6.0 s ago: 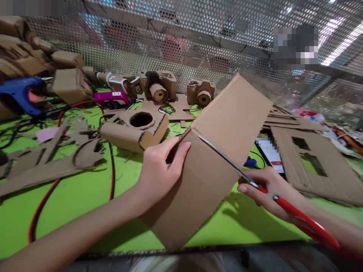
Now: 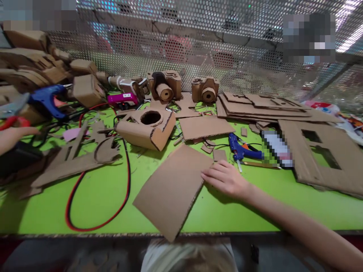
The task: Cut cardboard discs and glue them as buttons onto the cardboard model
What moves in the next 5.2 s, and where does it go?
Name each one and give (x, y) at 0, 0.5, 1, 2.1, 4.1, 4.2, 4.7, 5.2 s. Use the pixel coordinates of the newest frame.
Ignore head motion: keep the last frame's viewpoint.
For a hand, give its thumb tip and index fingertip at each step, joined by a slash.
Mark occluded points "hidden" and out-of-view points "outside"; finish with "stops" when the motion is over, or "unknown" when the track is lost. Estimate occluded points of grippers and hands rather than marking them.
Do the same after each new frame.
rectangular cardboard sheet: (173, 189) (195, 189) (207, 183) (204, 198) (200, 194) (200, 193) (212, 190) (225, 187)
right hand: (208, 178)/(201, 179) (225, 172)/(220, 171) (223, 155)/(225, 159) (252, 166)/(245, 164) (242, 266)/(229, 238) (232, 241)/(219, 214) (242, 228)/(227, 200) (230, 201)/(223, 171)

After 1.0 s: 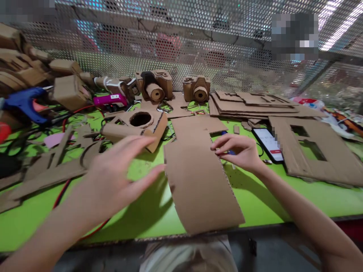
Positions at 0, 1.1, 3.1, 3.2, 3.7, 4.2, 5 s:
rectangular cardboard sheet: (200, 183) (198, 198) (194, 193) (195, 193) (207, 189) (219, 185) (209, 183)
left hand: (172, 160)/(163, 131) (179, 195)/(171, 194) (181, 151)/(177, 144) (180, 149)/(177, 144) (172, 156)/(170, 144) (174, 157)/(170, 147) (159, 172)/(168, 167)
right hand: (215, 154)/(217, 158) (245, 163)/(238, 161) (237, 261)/(224, 236) (227, 238)/(213, 212) (237, 224)/(222, 198) (224, 199)/(216, 170) (203, 191)/(196, 173)

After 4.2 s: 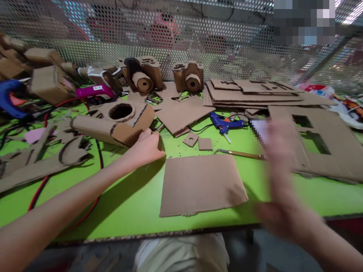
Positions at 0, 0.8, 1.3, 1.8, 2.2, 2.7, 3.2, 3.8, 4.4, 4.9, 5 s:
rectangular cardboard sheet: (201, 184) (194, 180) (193, 169) (195, 167) (193, 167) (191, 161) stops
clear plastic ruler: (161, 144) (161, 149) (184, 162) (187, 157) (188, 157) (188, 150) (187, 143) stops
left hand: (161, 152)/(158, 141) (132, 170)/(147, 163) (180, 177)/(185, 167) (191, 187)/(185, 163) (187, 183)/(186, 165) (185, 176)/(185, 154) stops
right hand: (206, 198)/(199, 166) (187, 189)/(181, 169) (212, 176)/(202, 158) (218, 163)/(214, 160) (218, 161)/(217, 159) (226, 144)/(220, 137) (212, 145)/(213, 136) (219, 144)/(225, 142) (219, 143)/(220, 136) (218, 143)/(219, 139) (217, 142)/(219, 139)

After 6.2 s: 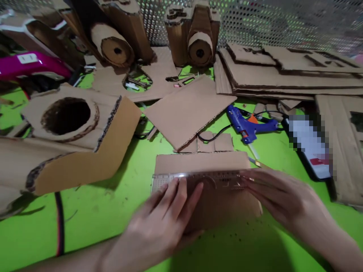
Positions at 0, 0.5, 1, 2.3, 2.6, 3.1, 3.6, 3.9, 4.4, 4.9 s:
clear plastic ruler: (200, 181) (202, 183) (203, 183) (203, 189) (202, 189) (203, 187) (202, 189) (200, 195) (200, 197) (199, 199)
left hand: (200, 223)/(199, 186) (198, 221)/(201, 188) (202, 224)/(201, 188) (200, 225)/(202, 193) (197, 222)/(201, 193) (197, 225)/(201, 196) (194, 221)/(203, 201) (199, 234)/(206, 207) (210, 264)/(222, 205) outside/(226, 204)
right hand: (251, 191)/(236, 182) (267, 196)/(249, 186) (267, 195)/(251, 184) (267, 198)/(252, 189) (268, 200)/(251, 189) (260, 197)/(248, 191) (256, 189)/(249, 196) (257, 197)/(246, 195) (257, 203)/(245, 198) (262, 207)/(245, 203)

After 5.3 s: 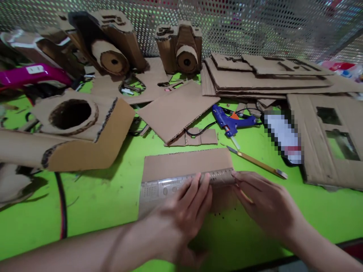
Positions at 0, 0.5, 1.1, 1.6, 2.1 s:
cardboard offcut panel: (177, 110) (177, 110) (160, 73) (171, 101) (171, 101)
right hand: (238, 183)/(228, 183) (228, 170)/(226, 172) (186, 91)/(183, 94) (215, 94)/(215, 99) unknown

